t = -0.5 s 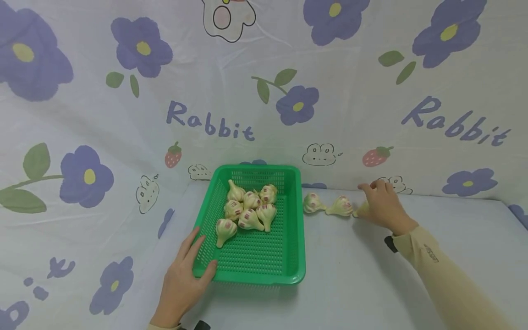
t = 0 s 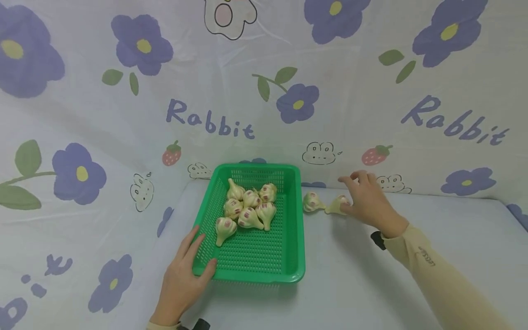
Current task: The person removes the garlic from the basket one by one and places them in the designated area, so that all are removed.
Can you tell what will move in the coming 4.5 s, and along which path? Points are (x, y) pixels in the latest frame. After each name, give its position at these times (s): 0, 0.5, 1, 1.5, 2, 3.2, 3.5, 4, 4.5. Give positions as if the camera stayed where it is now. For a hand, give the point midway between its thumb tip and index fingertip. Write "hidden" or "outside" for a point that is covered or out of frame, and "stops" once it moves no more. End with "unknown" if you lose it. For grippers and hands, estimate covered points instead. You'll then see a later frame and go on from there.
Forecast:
right hand: (338, 189) (316, 190) (294, 194) (273, 198) (251, 203) (246, 213) stops

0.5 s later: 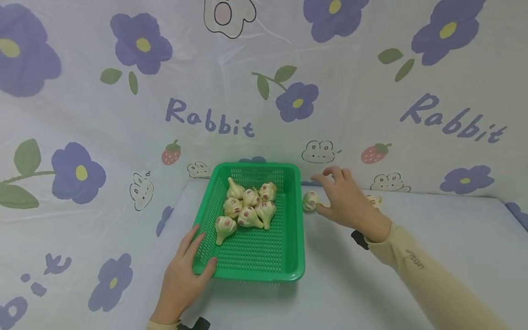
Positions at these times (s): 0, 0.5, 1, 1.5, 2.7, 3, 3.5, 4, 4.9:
right hand: (316, 188) (294, 192) (273, 196) (251, 202) (246, 212) (246, 215) (245, 215) (245, 213) (247, 202)

